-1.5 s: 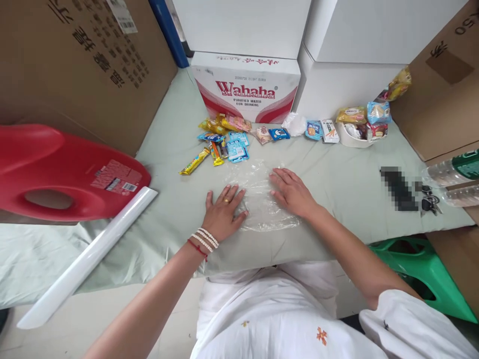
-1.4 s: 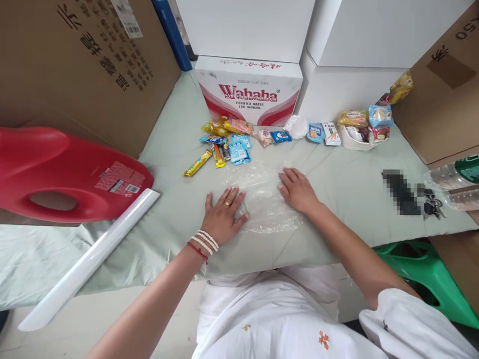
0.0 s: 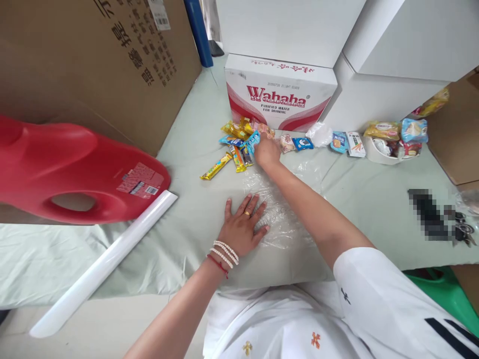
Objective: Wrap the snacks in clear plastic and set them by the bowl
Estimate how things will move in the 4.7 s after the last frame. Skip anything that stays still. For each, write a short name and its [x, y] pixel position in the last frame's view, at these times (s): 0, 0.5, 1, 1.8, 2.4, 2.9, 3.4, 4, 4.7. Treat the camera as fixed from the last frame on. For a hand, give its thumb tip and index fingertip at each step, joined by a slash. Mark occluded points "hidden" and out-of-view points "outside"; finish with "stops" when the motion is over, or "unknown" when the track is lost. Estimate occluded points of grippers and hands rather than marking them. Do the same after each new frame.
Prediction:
clear plastic sheet: [281, 211] [281, 211] [281, 211] [281, 211] [281, 211] [281, 221] [272, 202] [282, 196] [285, 206]
light blue snack packets: [253, 145] [253, 149] [326, 165] [310, 204] [290, 212] [290, 212] [290, 212] [293, 208] [287, 210]
left hand: [267, 226]/[267, 204] [267, 226]/[267, 204] [267, 226]/[267, 205] [268, 236]/[265, 209] [255, 236]/[260, 218] [256, 236]/[257, 237] [229, 215]/[230, 209] [279, 216]/[291, 207] [276, 221]/[285, 217]
right hand: [257, 145]/[261, 136] [260, 147]/[265, 140] [325, 166]/[327, 167] [320, 201]/[306, 188] [314, 228]/[307, 216] [321, 227]/[317, 229] [300, 191]/[299, 195] [303, 170]/[300, 168] [300, 215]/[284, 217]

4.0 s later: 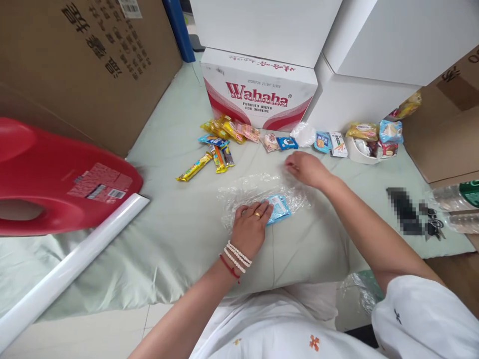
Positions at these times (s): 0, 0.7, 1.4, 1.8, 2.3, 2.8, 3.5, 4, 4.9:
clear plastic sheet: [266, 197] [268, 208] [268, 210] [281, 204] [282, 207] [259, 209] [302, 217] [316, 183] [334, 138]
light blue snack packets: [276, 209] [269, 211] [266, 213] [269, 206] [270, 206] [260, 209] [302, 218] [316, 183] [334, 138]
left hand: [261, 218]/[274, 208] [258, 223]/[268, 219] [245, 215]/[241, 218] [275, 216]/[277, 205] [271, 220]/[276, 205] [254, 213]/[252, 204] [302, 249]/[311, 246] [222, 257]/[228, 249] [217, 265]/[226, 256]
right hand: [286, 170]/[283, 168] [282, 217]/[266, 219] [275, 223]/[263, 228] [286, 222]/[277, 224] [293, 203]/[297, 205] [268, 204]/[262, 204] [307, 231]/[303, 220] unknown

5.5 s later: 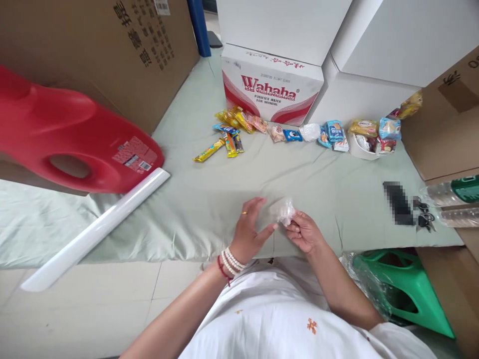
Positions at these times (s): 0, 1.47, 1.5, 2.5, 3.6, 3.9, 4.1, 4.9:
clear plastic sheet: [281, 211] [263, 218] [262, 219] [265, 219] [277, 213] [270, 216] [271, 219] [275, 204]
left hand: [272, 221]/[267, 203] [239, 222]/[233, 224] [237, 223]/[231, 225] [260, 234]/[266, 236] [260, 227]/[255, 229] [255, 216]/[250, 214] [277, 211]/[262, 195] [246, 183]/[235, 187]
right hand: [289, 213]/[290, 215] [286, 211]/[287, 212] [288, 211]/[289, 213] [286, 219]/[285, 222] [295, 209]/[297, 198] [275, 199]/[275, 205] [275, 204]/[274, 210] [302, 184]/[303, 190]

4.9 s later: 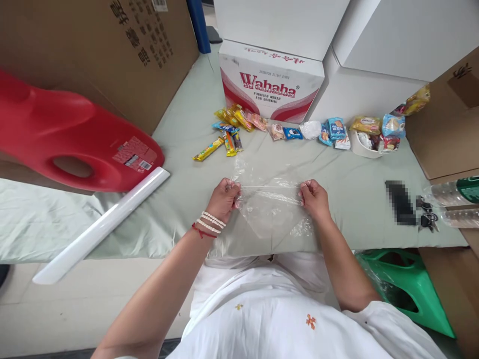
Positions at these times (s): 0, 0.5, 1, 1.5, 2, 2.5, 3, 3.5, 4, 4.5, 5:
clear plastic sheet: [272, 203] [273, 182] [274, 176] [274, 176] [274, 176] [274, 176] [274, 175] [278, 168] [270, 172] [274, 177] [275, 173]
yellow snack packet: [242, 119] [242, 119] [242, 119] [238, 113] [279, 168] [276, 176] stops
left hand: [244, 182]/[234, 186] [247, 174]/[234, 171] [249, 184]/[255, 174] [256, 198]/[255, 177] [253, 207]/[256, 184] [236, 208]/[247, 188] [240, 183]/[239, 191] [250, 179]/[261, 169] [262, 189]/[273, 184] [257, 148]/[245, 144] [254, 179]/[249, 181]
right hand: [301, 183]/[302, 189] [303, 173]/[302, 179] [303, 158]/[306, 159] [243, 117]/[244, 116] [284, 157]/[280, 163] [282, 210]/[276, 197] [301, 181]/[293, 184] [279, 157]/[276, 144] [281, 182]/[271, 183] [278, 190]/[266, 189] [279, 187]/[268, 189]

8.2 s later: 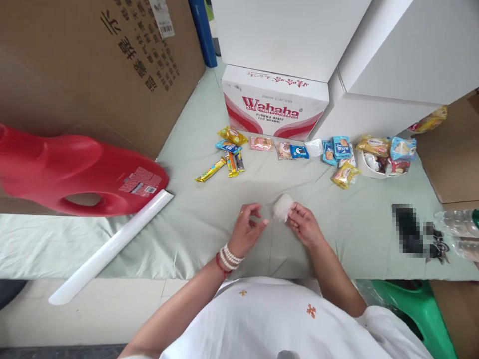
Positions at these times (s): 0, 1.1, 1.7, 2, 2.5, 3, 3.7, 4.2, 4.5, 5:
clear plastic sheet: [283, 207] [295, 220] [276, 223] [280, 214] [281, 228] [264, 224] [254, 219] [246, 213] [245, 213] [251, 213]
left hand: [267, 220]/[262, 210] [286, 225]/[280, 228] [280, 228]/[270, 229] [261, 223]/[256, 222] [219, 207]/[211, 202] [276, 239]/[279, 238] [279, 237]/[277, 242] [273, 239]/[272, 244] [272, 242]/[273, 247] [272, 246]/[271, 239]
right hand: [287, 212]/[289, 213] [307, 217]/[306, 218] [282, 225]/[283, 229] [304, 219]/[305, 224] [311, 231]/[311, 235] [299, 231]/[299, 238] [283, 241]/[283, 236] [294, 226]/[289, 232] [277, 233]/[280, 234] [285, 226]/[286, 231]

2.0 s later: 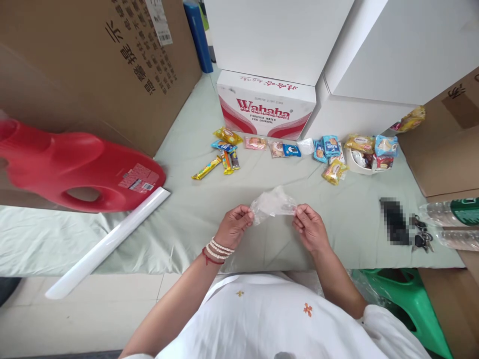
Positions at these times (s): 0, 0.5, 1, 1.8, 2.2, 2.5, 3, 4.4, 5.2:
clear plastic sheet: [273, 205] [274, 220] [259, 217] [249, 212] [241, 206] [240, 207] [246, 206] [243, 205] [241, 208]
left hand: [255, 214]/[250, 215] [215, 201]/[208, 197] [270, 230]/[273, 230] [272, 228]/[271, 233] [267, 230]/[266, 235] [266, 234]/[267, 238] [266, 237]/[265, 230] [266, 234]/[263, 233] [258, 227]/[261, 236]
right hand: [295, 210]/[296, 216] [302, 221]/[303, 226] [291, 222]/[292, 229] [276, 231]/[277, 228] [286, 216]/[282, 223] [270, 223]/[273, 225] [277, 217]/[279, 222] [271, 220]/[274, 227] [279, 220]/[281, 225]

